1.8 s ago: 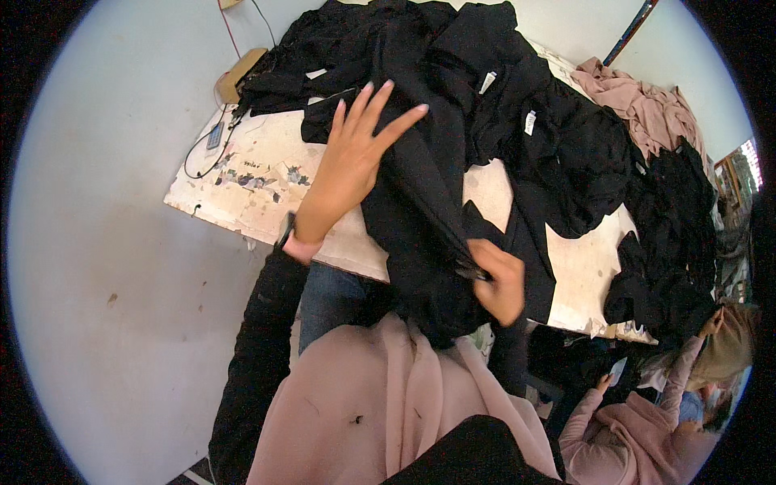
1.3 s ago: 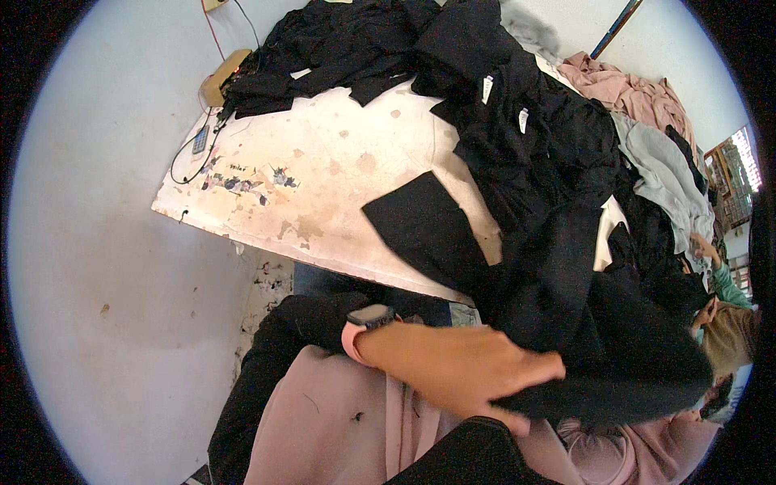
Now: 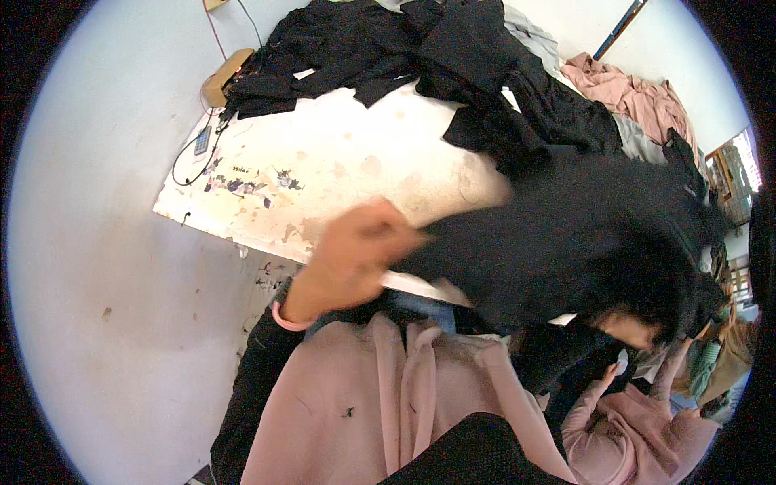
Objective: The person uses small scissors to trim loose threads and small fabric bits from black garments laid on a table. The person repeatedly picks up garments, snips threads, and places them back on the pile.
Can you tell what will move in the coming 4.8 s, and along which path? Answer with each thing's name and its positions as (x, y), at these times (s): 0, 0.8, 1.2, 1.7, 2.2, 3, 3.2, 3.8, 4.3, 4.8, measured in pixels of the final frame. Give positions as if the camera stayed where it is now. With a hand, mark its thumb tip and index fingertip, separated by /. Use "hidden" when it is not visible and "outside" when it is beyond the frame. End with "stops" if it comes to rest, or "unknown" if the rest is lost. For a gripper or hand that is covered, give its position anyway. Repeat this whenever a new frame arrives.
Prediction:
black garment: (570, 242) (508, 231) (445, 221) (444, 198) (429, 188) (438, 193) (443, 193) (480, 196) stops
small black thread snips: hidden hidden (569, 240) hidden hidden (481, 257) (487, 262) (437, 236) (456, 210) (449, 217)
left hand: (399, 255)/(428, 232) (395, 219)/(402, 192) (299, 207)/(309, 183) (376, 216)/(366, 174) (311, 214)/(296, 194) (314, 178)/(294, 172) (328, 184)/(296, 165) (398, 235)/(384, 196) (399, 242)/(388, 223) (400, 243)/(393, 223)
right hand: (656, 276)/(673, 269) (612, 173)/(633, 150) (549, 231)/(570, 215) (489, 176)/(518, 166) (504, 163)/(527, 151) (465, 264)/(476, 247) (472, 272)/(481, 254) (409, 237)/(410, 212) (433, 207)/(428, 215) (415, 219)/(415, 223)

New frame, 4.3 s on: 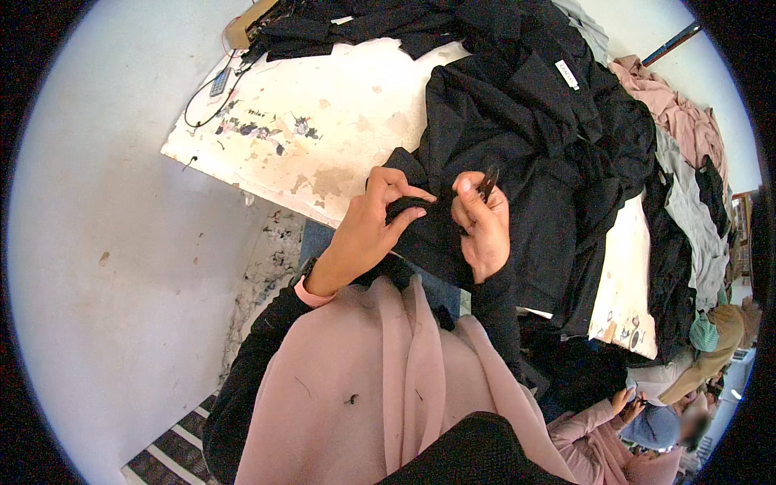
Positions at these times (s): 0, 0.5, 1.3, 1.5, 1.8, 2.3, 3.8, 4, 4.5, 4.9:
black garment: (515, 176) (515, 174) (512, 172) (511, 171) (510, 161) (504, 147) (505, 158) (511, 150) (506, 153) (511, 164)
small black thread snips: (486, 186) (477, 192) (445, 210) (430, 229) (492, 199) (536, 190) (517, 195) (516, 182) (516, 196) (496, 218)
left hand: (419, 210)/(409, 187) (419, 211)/(415, 189) (410, 200)/(414, 147) (395, 200)/(402, 139) (412, 200)/(421, 150) (442, 186)/(444, 187) (433, 224)/(445, 204) (444, 237)/(461, 218) (447, 201)/(457, 193) (460, 212)/(460, 203)
right hand: (461, 178)/(454, 185) (440, 188)/(439, 192) (412, 210)/(444, 199) (421, 213)/(436, 179) (462, 190)/(456, 177) (506, 178)/(512, 162) (507, 200)/(514, 183) (502, 177)/(513, 166) (499, 187)/(520, 176) (481, 210)/(497, 209)

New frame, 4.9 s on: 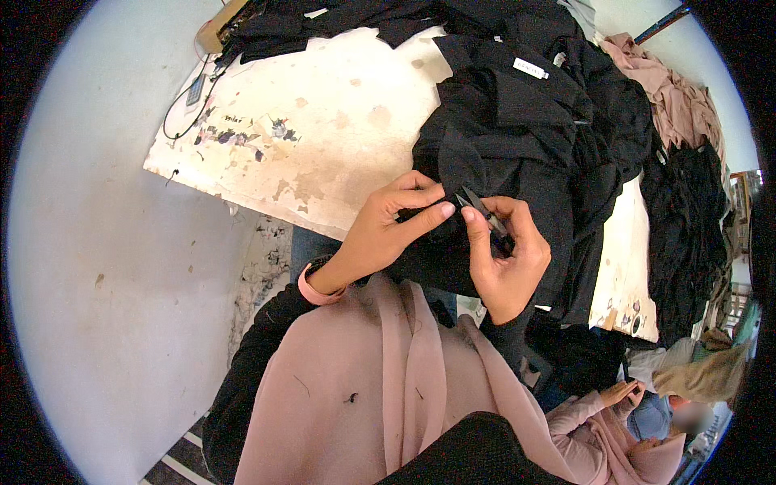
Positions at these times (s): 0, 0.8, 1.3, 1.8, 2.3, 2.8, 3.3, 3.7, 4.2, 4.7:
black garment: (500, 158) (505, 161) (496, 165) (486, 157) (494, 161) (496, 168) (493, 170) (435, 173) (430, 176) (414, 170)
small black thread snips: (485, 217) (499, 237) (498, 225) (513, 191) (465, 222) (475, 225) (471, 233) (552, 254) (539, 216) (515, 230)
left hand: (447, 212)/(447, 201) (458, 220)/(460, 228) (412, 220)/(394, 194) (383, 181)/(374, 167) (409, 195)/(388, 188) (408, 227)/(412, 216) (409, 245)/(425, 233) (234, 171)/(223, 158) (362, 174)/(364, 135) (339, 195)/(369, 170)
right hand: (469, 209)/(486, 207) (480, 209)/(489, 211) (468, 211)/(476, 215) (493, 180)/(505, 176) (445, 207)/(464, 209) (458, 214)/(478, 218) (458, 229)/(480, 226) (537, 243)/(555, 246) (528, 210)/(541, 199) (501, 219)/(502, 205)

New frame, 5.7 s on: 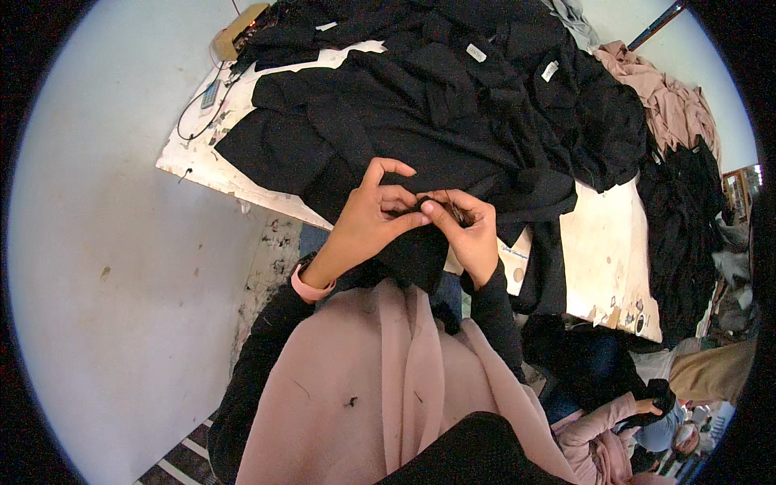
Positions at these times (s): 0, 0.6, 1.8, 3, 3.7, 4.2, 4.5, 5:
black garment: (412, 139) (410, 139) (408, 140) (399, 142) (399, 144) (393, 137) stops
small black thread snips: (460, 215) (487, 202) (486, 227) (456, 226) (446, 251) (457, 210) (431, 235) (436, 222)
left hand: (425, 219)/(405, 173) (426, 211)/(404, 160) (415, 206)/(394, 154) (395, 220)/(410, 214) (391, 176)/(393, 155) (397, 211)/(372, 169) (384, 202)/(360, 153) (397, 218)/(375, 164)
right hand: (430, 201)/(427, 199) (456, 187)/(458, 182) (457, 210)/(466, 213) (442, 223)/(453, 216) (416, 247)/(423, 241) (434, 203)/(442, 193) (414, 230)/(427, 217) (420, 217)/(433, 209)

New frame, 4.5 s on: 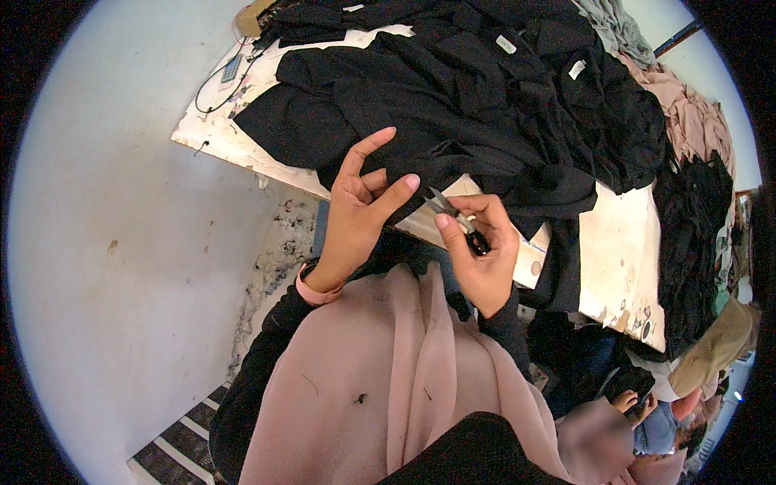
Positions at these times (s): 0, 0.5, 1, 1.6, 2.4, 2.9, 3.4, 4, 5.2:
black garment: (418, 118) (421, 118) (424, 124) (422, 129) (420, 135) (434, 134) (441, 136) (436, 130) (433, 130)
small black thread snips: (458, 219) (464, 207) (479, 229) (468, 235) (488, 213) (529, 222) (519, 220) (531, 226) (512, 220)
left hand: (413, 182)/(390, 132) (425, 200)/(405, 144) (407, 208)/(411, 184) (425, 214)/(400, 186) (442, 267)/(453, 241) (467, 206)/(469, 202) (462, 154)/(471, 168) (458, 211)/(464, 169) (473, 204)/(472, 168)
right hand: (442, 214)/(456, 201) (448, 201)/(461, 194) (463, 224)/(476, 217) (453, 234)/(467, 220) (473, 219)/(479, 214) (505, 223)/(501, 217) (490, 226)/(499, 216) (515, 222)/(532, 205) (503, 218)/(520, 204)

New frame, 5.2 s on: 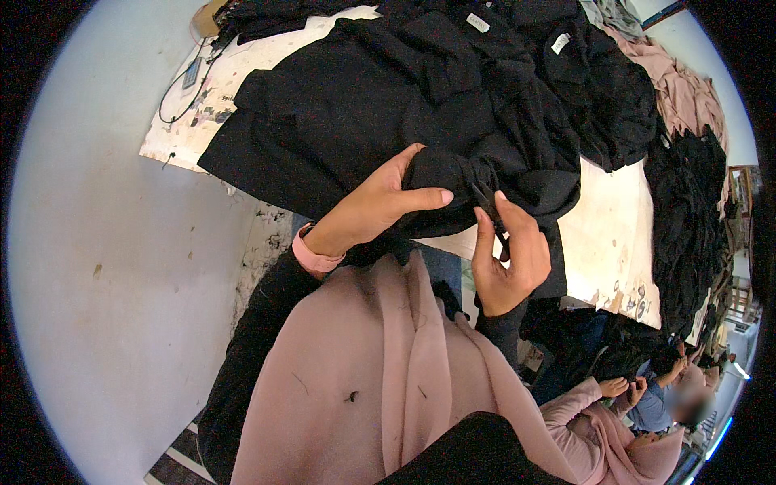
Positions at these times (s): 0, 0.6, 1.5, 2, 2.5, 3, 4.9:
black garment: (400, 119) (402, 121) (404, 146) (490, 184) (448, 155) (461, 119) (541, 194)
small black thread snips: (491, 213) (476, 202) (614, 216) (656, 223) (705, 274) (619, 144) hidden
left hand: (448, 198)/(447, 156) (452, 203)/(450, 163) (303, 54)/(292, 55) (323, 99)/(307, 109) (213, 15)/outside (306, 17)/outside (445, 96)/(426, 77)
right hand: (482, 211)/(499, 196) (474, 208)/(490, 189) (531, 188)/(537, 186) (637, 202)/(632, 191) (700, 238)/(702, 220) (609, 131)/(611, 125) (725, 291)/(728, 273)

